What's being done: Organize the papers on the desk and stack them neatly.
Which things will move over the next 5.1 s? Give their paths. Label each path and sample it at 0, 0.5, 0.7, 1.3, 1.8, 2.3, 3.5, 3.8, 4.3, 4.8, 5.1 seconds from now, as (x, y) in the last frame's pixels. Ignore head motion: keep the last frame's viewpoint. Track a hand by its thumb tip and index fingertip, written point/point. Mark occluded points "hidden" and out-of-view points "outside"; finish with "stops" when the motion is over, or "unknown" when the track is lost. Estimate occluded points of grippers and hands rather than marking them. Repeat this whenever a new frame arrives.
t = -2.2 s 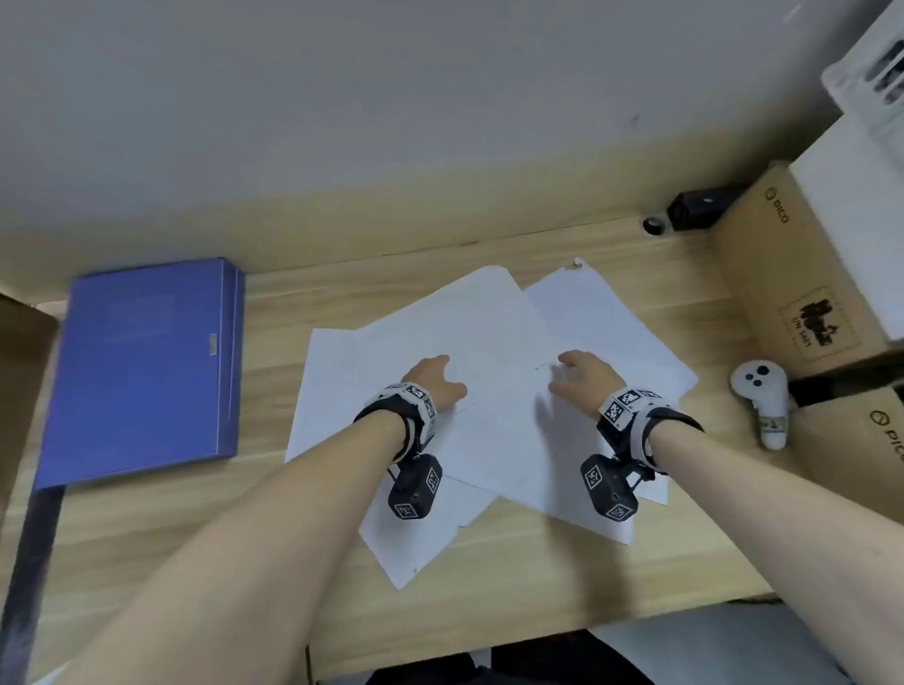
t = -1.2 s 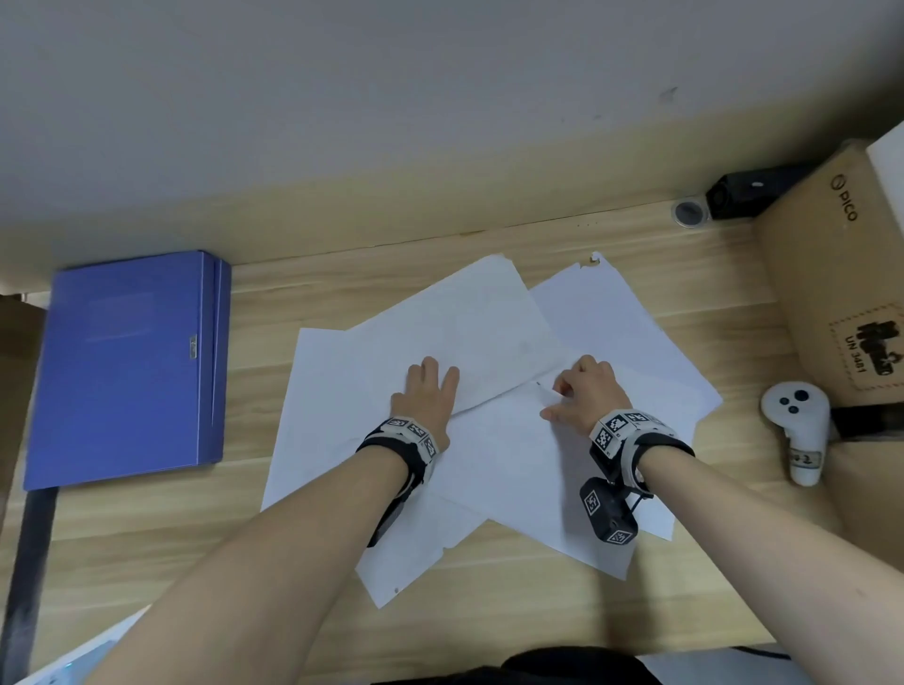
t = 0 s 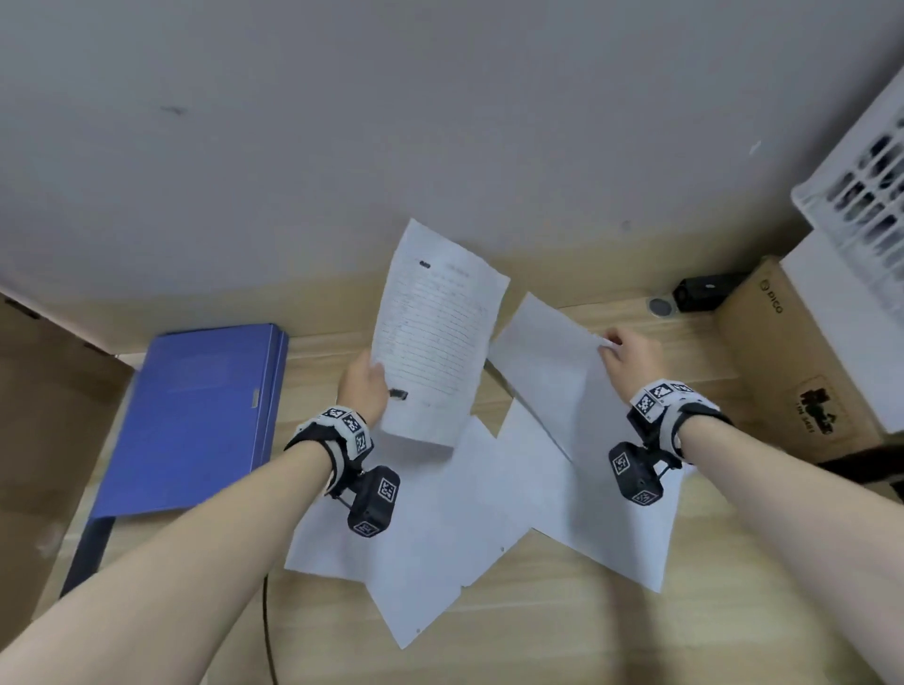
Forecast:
stack of printed papers: (600, 501) (600, 501) (600, 501) (600, 501) (600, 501) (590, 442) (575, 482) (576, 482) (602, 384) (558, 347) (553, 389)
sheet with printed table: (435, 332) (459, 442) (448, 473) (441, 527) hidden hidden hidden hidden hidden hidden hidden
sheet with printed map: (565, 381) (513, 381) (490, 408) (472, 443) (439, 389) (415, 376) stops
sheet with torn edge: (438, 530) (438, 530) (438, 530) (438, 530) (438, 530) (438, 530) (438, 530) (437, 564) (472, 459) (433, 374) (429, 422)
left hand: (375, 367)/(387, 359) (410, 460)/(413, 449) (421, 495)/(424, 494) (420, 487)/(423, 493) (402, 418)/(398, 414) (438, 467)/(427, 469) (417, 510)/(413, 495) (425, 534)/(407, 515) (452, 453)/(441, 443) (419, 400)/(424, 397) (445, 458)/(446, 448)
right hand: (604, 350)/(599, 350) (520, 415)/(535, 421) (472, 463)/(493, 463) (528, 446)/(546, 446) (572, 442)/(587, 416) (598, 426)/(603, 406) (636, 452)/(645, 464) (645, 451)/(649, 460) (650, 350)/(654, 352) (598, 354)/(602, 361) (554, 415)/(560, 420)

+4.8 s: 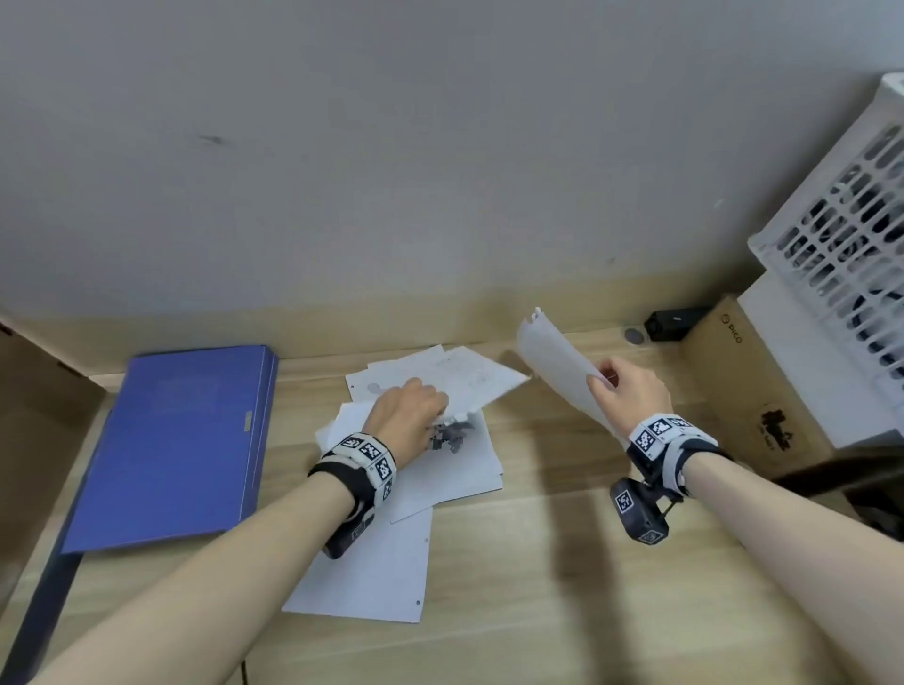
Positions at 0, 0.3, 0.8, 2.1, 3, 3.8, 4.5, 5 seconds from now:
stack of printed papers: (568, 370) (556, 405) (539, 440) (554, 441) (506, 449) (439, 377) (461, 370) (420, 411)
sheet with torn edge: (445, 395) (432, 440) (426, 468) (415, 472) (409, 489) (377, 417) (387, 426) (360, 405)
left hand: (427, 421)/(432, 418) (445, 480)/(444, 470) (443, 479)/(436, 491) (462, 450)/(471, 455) (382, 478)/(361, 466) (352, 451)/(346, 447) (352, 456)/(351, 454) (371, 462)/(372, 467)
right hand: (594, 378)/(598, 384) (552, 436)/(557, 440) (534, 445)/(536, 447) (595, 460)/(593, 470) (548, 466)/(548, 451) (499, 401)/(492, 396) (516, 396)/(510, 388) (475, 419)/(468, 416)

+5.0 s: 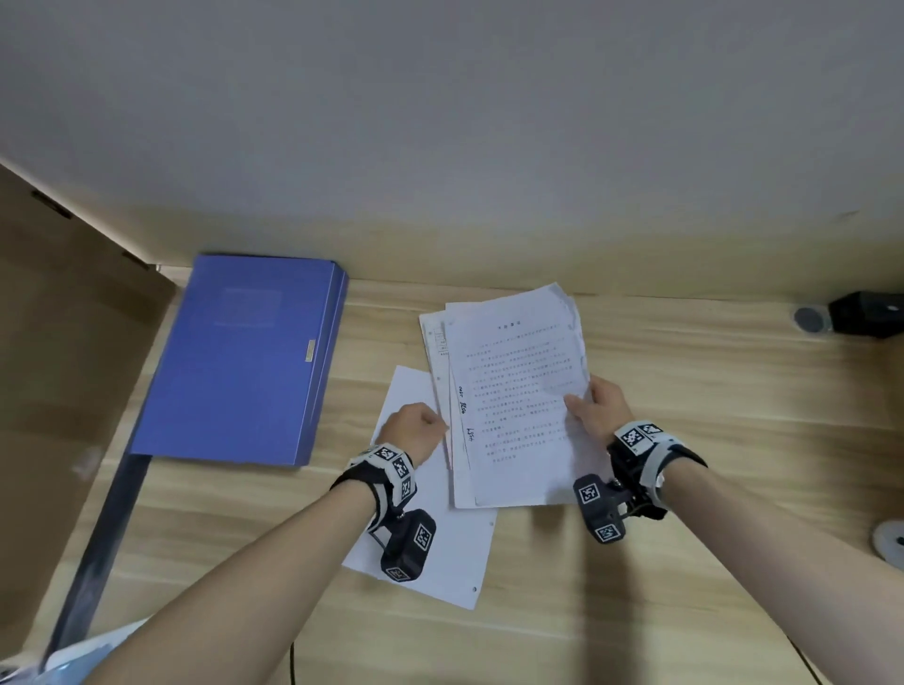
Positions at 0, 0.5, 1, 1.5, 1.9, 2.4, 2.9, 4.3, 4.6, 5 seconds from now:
stack of printed papers: (516, 400) (511, 409) (561, 473) (572, 476) (565, 488) (575, 476) (565, 487) (581, 455) (579, 449) (574, 433)
hole-punched text sheet: (431, 501) (431, 490) (403, 474) (594, 522) (561, 512) (574, 485) hidden hidden hidden hidden
left hand: (439, 423)/(439, 428) (402, 457)/(382, 467) (379, 433)/(361, 445) (591, 507)/(580, 507) (499, 475)/(505, 466) (503, 463)/(491, 443) (518, 475)/(512, 460) (534, 363)/(523, 375) (508, 348)/(513, 375) (535, 403)/(523, 373)
right hand: (571, 398)/(562, 390) (551, 414)/(596, 385) (604, 487)/(653, 462) (660, 478)/(648, 496) (642, 481)/(651, 490) (634, 429)/(648, 427) (608, 490)/(609, 472) (638, 417)/(647, 401) (679, 376)/(651, 395) (622, 415)/(639, 383)

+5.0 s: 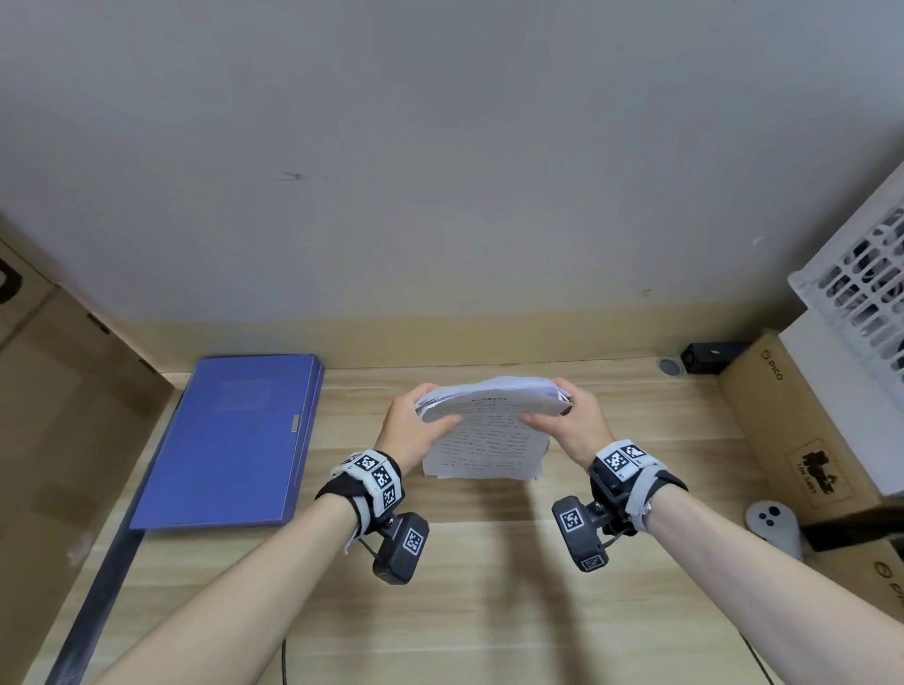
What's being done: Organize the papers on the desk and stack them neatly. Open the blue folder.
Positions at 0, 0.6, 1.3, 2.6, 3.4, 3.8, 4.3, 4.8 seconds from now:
blue box folder: (230, 439) (230, 439) (230, 439) (230, 439) (230, 439) (238, 437) (269, 436) (398, 471)
stack of printed papers: (489, 428) (499, 439) (516, 452) (540, 482) (544, 476) stops
left hand: (464, 415)/(455, 399) (473, 416)/(468, 403) (490, 456)/(473, 445) (501, 479)/(487, 473) (216, 456)/(204, 439) (174, 460)/(160, 448) (212, 458)/(200, 440) (348, 491)/(335, 466)
right hand: (519, 415)/(529, 396) (526, 422)/(533, 399) (544, 446)/(553, 424) (583, 467)/(582, 451) (346, 440)/(353, 427) (292, 456)/(288, 443) (323, 462)/(314, 422) (458, 511)/(446, 472)

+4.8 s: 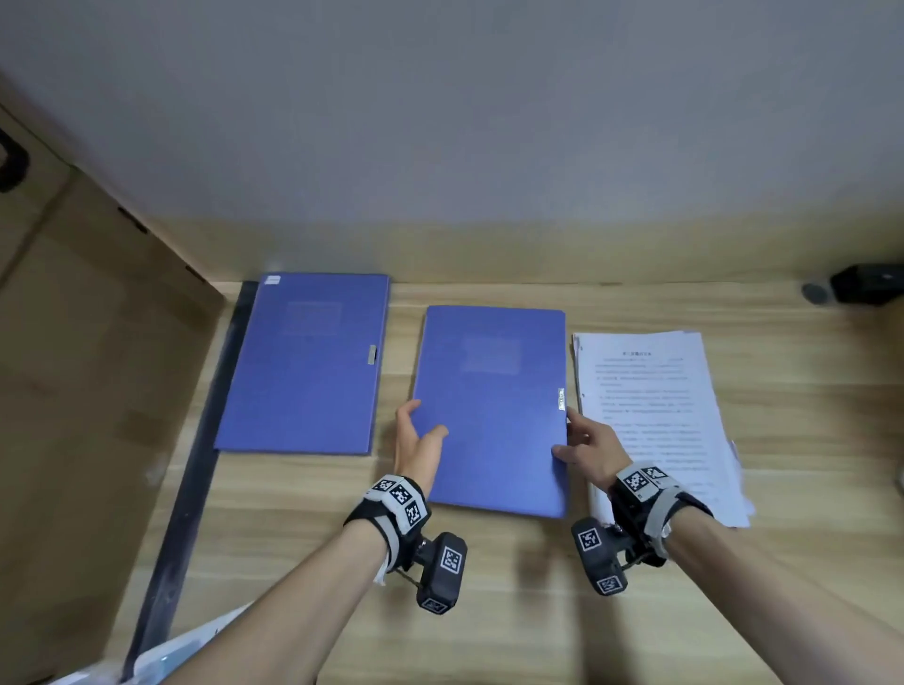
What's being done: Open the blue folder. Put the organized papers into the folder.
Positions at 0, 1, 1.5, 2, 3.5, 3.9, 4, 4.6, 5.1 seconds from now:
blue box folder: (492, 407) (499, 407) (502, 411) (508, 418) (424, 410) stops
left hand: (440, 429)/(421, 399) (582, 456)/(549, 455) (593, 457)/(557, 451) (548, 450)/(561, 431) (319, 465)/(292, 424) (404, 400)/(382, 362) (449, 396)/(432, 357) (621, 430)/(603, 409) (627, 424)/(610, 410)
right hand: (562, 454)/(546, 411) (641, 450)/(629, 424) (613, 445)/(595, 425) (597, 435)/(579, 415) (525, 467)/(534, 416) (565, 441)/(560, 408) (590, 438)/(583, 406) (726, 433)/(725, 423) (708, 435)/(702, 425)

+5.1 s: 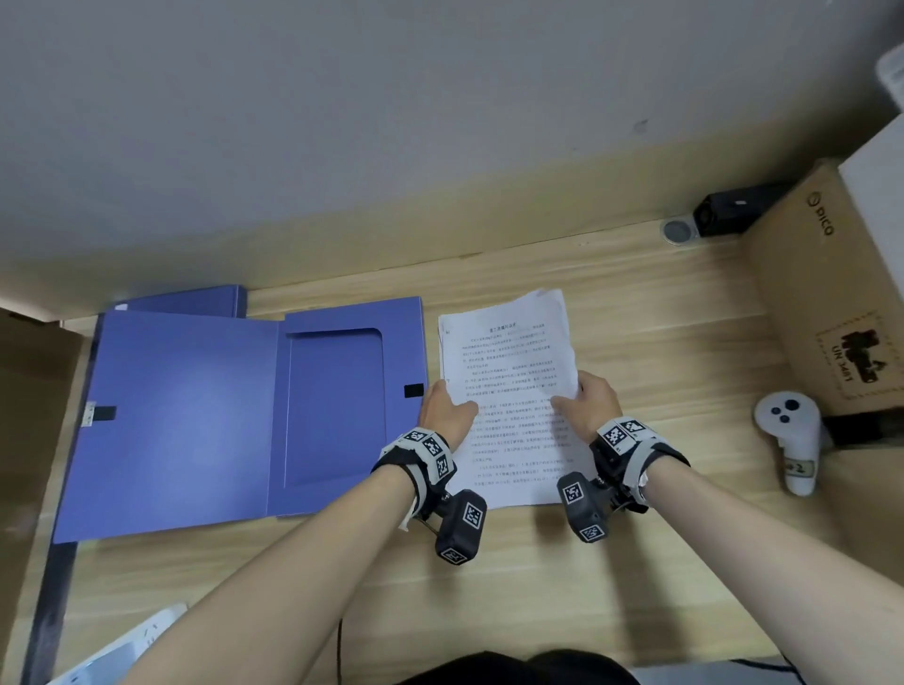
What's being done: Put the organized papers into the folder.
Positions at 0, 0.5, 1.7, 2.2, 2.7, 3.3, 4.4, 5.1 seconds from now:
blue box folder: (277, 418) (277, 418) (277, 418) (277, 418) (271, 417) (262, 417) (273, 414) (254, 426)
stack of printed papers: (514, 398) (524, 292) (427, 362) (253, 377) (245, 414) (318, 401) (336, 401) (335, 405)
left hand: (470, 404)/(462, 391) (463, 314)/(464, 301) (391, 402)/(390, 385) (211, 408)/(211, 405) (194, 442)/(194, 443) (278, 416)/(264, 414) (306, 435)/(303, 443) (142, 449)/(78, 409)
right hand: (558, 400)/(558, 390) (578, 325)/(579, 302) (454, 360)/(459, 340) (390, 385)/(390, 363) (377, 409)/(401, 348) (381, 407)/(399, 346) (380, 397)/(400, 347) (370, 415)/(389, 383)

